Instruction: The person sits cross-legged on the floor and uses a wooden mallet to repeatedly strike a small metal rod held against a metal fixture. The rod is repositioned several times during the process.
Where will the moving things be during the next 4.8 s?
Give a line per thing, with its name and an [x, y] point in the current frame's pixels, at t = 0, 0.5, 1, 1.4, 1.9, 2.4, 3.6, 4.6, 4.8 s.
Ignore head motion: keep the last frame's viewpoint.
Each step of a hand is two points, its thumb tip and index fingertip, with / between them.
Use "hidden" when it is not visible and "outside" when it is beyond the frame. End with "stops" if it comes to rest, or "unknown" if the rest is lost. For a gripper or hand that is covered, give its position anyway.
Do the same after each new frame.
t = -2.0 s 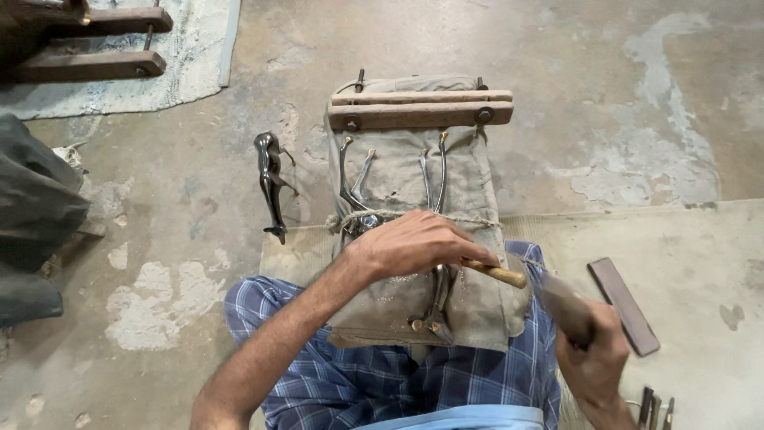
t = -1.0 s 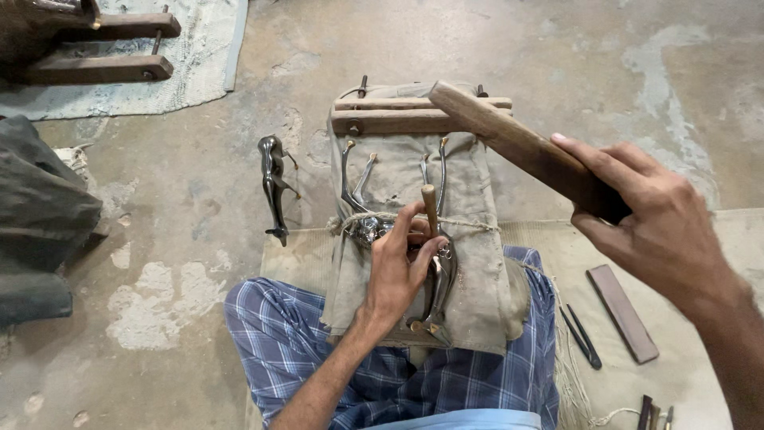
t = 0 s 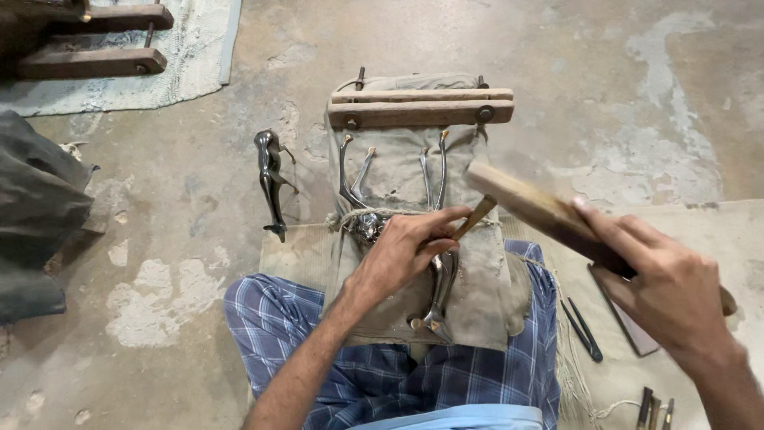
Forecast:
wooden mallet stick: [585, 235] [580, 264] [581, 286] [567, 228] [557, 158] [561, 186] [595, 290] [567, 217] [551, 178]
small metal rod (chisel): [470, 221] [486, 236] [477, 239] [427, 212] [421, 215] [431, 219] [499, 256] [430, 219] [426, 220]
left hand: [455, 248]/[470, 206] [462, 260]/[490, 223] [456, 247]/[483, 230] [438, 239]/[424, 201] [437, 240]/[420, 209] [444, 237]/[428, 204] [467, 263]/[505, 242] [446, 243]/[429, 209] [446, 240]/[426, 208]
right hand: [590, 275]/[588, 215] [591, 299]/[602, 249] [581, 299]/[602, 267] [573, 265]/[571, 213] [577, 186]/[540, 132] [581, 212]/[568, 156] [572, 306]/[593, 292] [573, 252]/[578, 202] [568, 211]/[555, 150]

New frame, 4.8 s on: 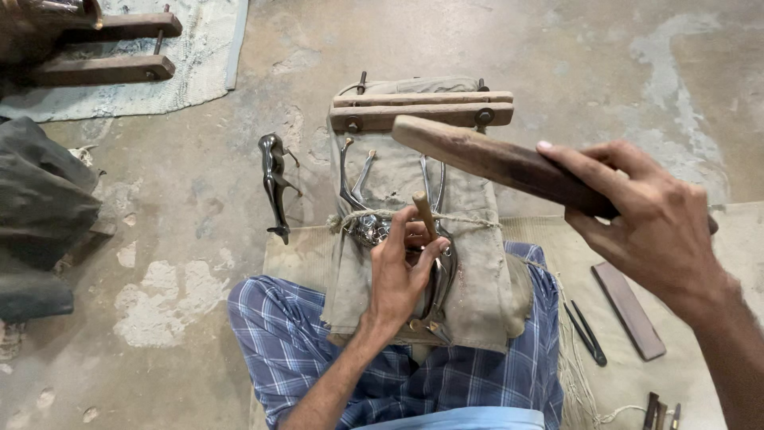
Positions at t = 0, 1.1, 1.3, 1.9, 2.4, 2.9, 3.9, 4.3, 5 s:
wooden mallet stick: [549, 177] [573, 175] [583, 197] [618, 221] [594, 276] [572, 240] [513, 155] [513, 160] [558, 177]
small metal rod (chisel): [426, 220] [450, 212] [461, 214] [484, 228] [496, 247] [411, 221] [397, 230] [399, 238] [407, 231]
left hand: [446, 240]/[426, 208] [453, 239]/[446, 202] [455, 244]/[456, 203] [464, 255]/[484, 214] [466, 263]/[499, 233] [428, 245]/[407, 211] [422, 246]/[395, 221] [424, 248]/[395, 231] [429, 249]/[407, 221]
right hand: [567, 210]/[552, 149] [594, 202]/[569, 147] [610, 229]/[583, 175] [600, 264]/[626, 201] [590, 304]/[609, 255] [579, 269]/[574, 215] [490, 173]/[432, 151] [492, 188]/[432, 169] [542, 183]/[491, 172]

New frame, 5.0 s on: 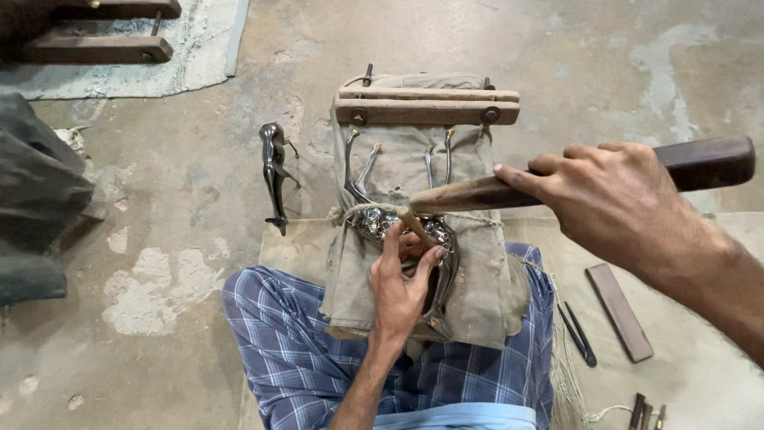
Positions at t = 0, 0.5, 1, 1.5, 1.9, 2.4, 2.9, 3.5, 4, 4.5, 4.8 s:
wooden mallet stick: [573, 183] [536, 168] [570, 179] [572, 180] [593, 186] [602, 224] [620, 255] [573, 324] [588, 325] [607, 344] [561, 319]
small metal rod (chisel): [418, 229] [421, 234] [429, 232] [434, 230] [447, 224] [485, 217] [501, 235] [513, 259] [510, 263] [512, 268] [507, 230]
left hand: [439, 248]/[418, 219] [441, 253]/[416, 221] [448, 252]/[427, 219] [453, 252]/[430, 215] [460, 250]/[445, 216] [472, 249]/[484, 206] [476, 257]/[505, 220] [485, 270]/[520, 248] [477, 270]/[514, 253] [478, 268]/[516, 254] [479, 251]/[507, 220]
right hand: [557, 187]/[506, 174] [525, 189]/[481, 146] [549, 193]/[506, 163] [571, 196]/[526, 160] [593, 204]/[559, 167] [616, 261]/[614, 204] [599, 288]/[637, 235] [560, 348]/[596, 306] [559, 345]/[593, 314] [562, 344]/[597, 338] [551, 349]/[573, 303]

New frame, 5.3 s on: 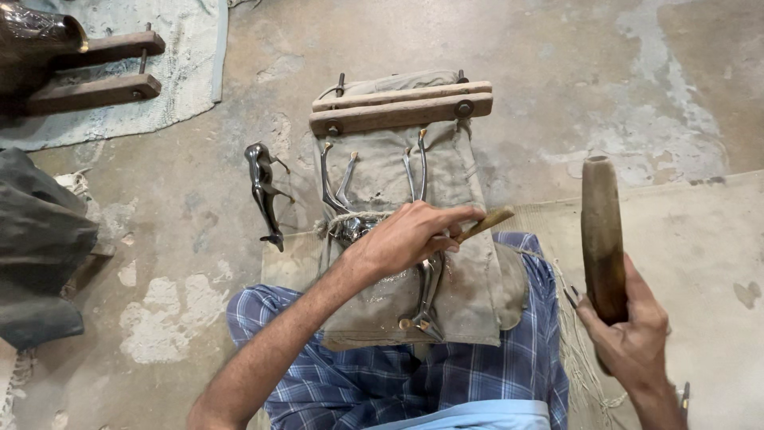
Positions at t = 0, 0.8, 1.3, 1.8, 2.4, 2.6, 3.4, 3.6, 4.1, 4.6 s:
wooden mallet stick: [604, 263] [583, 257] [601, 219] [601, 215] [580, 276] [570, 292] [550, 332] [542, 337] [547, 333] [557, 320]
small metal rod (chisel): [482, 226] [471, 220] [468, 209] [472, 214] [487, 234] [487, 238] [497, 263] [497, 270] [498, 246] [491, 251]
left hand: [458, 250]/[483, 215] [453, 245]/[472, 212] [456, 239]/[464, 201] [454, 240]/[470, 206] [461, 255]/[487, 220] [456, 252]/[485, 229] [461, 266]/[500, 252] [460, 266]/[502, 258] [469, 250]/[500, 239] [463, 269]/[495, 240]
right hand: [580, 299]/[616, 244] [585, 293]/[588, 232] [596, 259]/[610, 201] [588, 254]/[607, 193] [578, 309]/[598, 256] [565, 336]/[588, 277] [514, 367]/[548, 337] [508, 369]/[544, 341] [511, 368]/[546, 337] [525, 364]/[534, 341]

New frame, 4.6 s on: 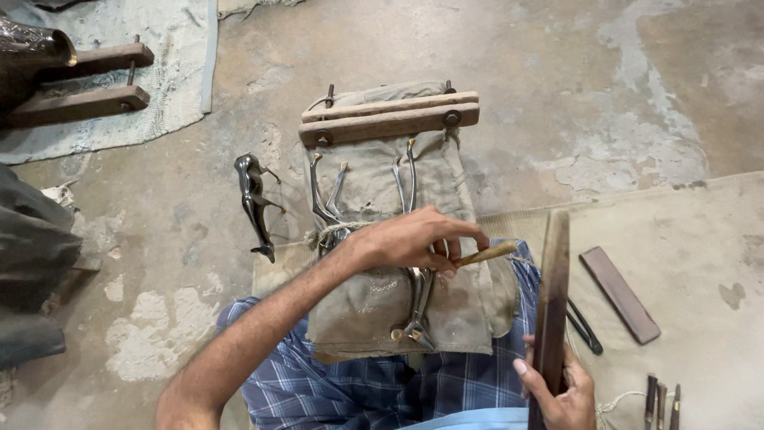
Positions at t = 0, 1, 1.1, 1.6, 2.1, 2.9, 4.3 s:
wooden mallet stick: [550, 322] [553, 343] [574, 342] [551, 328] [576, 316] [567, 328] [534, 178]
small metal rod (chisel): [482, 256] [490, 275] [490, 274] [481, 253] [480, 253] [486, 271] [412, 225]
left hand: [455, 274]/[486, 244] [453, 282]/[494, 262] [455, 280]/[496, 263] [454, 268]/[485, 242] [452, 271]/[484, 241] [455, 282]/[491, 257] [425, 254]/[409, 218]
right hand: [520, 368]/[528, 344] [512, 372]/[529, 358] [517, 371]/[536, 360] [511, 368]/[532, 355] [546, 347]/[561, 332] [540, 363]/[560, 349] [554, 213]/[525, 151]

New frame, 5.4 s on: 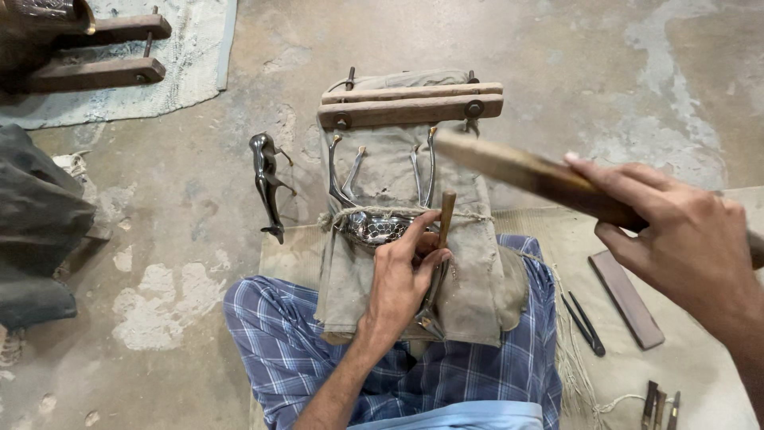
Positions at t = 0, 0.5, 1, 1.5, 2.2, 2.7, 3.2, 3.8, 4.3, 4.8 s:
wooden mallet stick: [591, 196] [584, 199] [595, 180] [582, 176] [549, 150] [542, 160] [572, 198] [567, 192] [579, 250] [573, 215]
small metal rod (chisel): [445, 222] [413, 218] [432, 200] [443, 205] [425, 197] [411, 198] [431, 198] [447, 203] [468, 243] [420, 197]
left hand: [447, 252]/[440, 210] [422, 224]/[414, 197] [429, 228]/[427, 186] [430, 234]/[439, 188] [430, 226]/[418, 182] [424, 223]/[408, 188] [436, 228]/[427, 185] [438, 234]/[443, 193] [437, 246]/[473, 234] [429, 227]/[414, 190]
right hand: [602, 229]/[581, 168] [599, 245]/[594, 173] [519, 258]/[523, 228] [588, 227]/[589, 165] [584, 196]/[562, 121] [575, 189]/[533, 131] [584, 221]/[553, 175] [599, 228]/[578, 163] [591, 250]/[598, 228] [580, 242]/[556, 190]

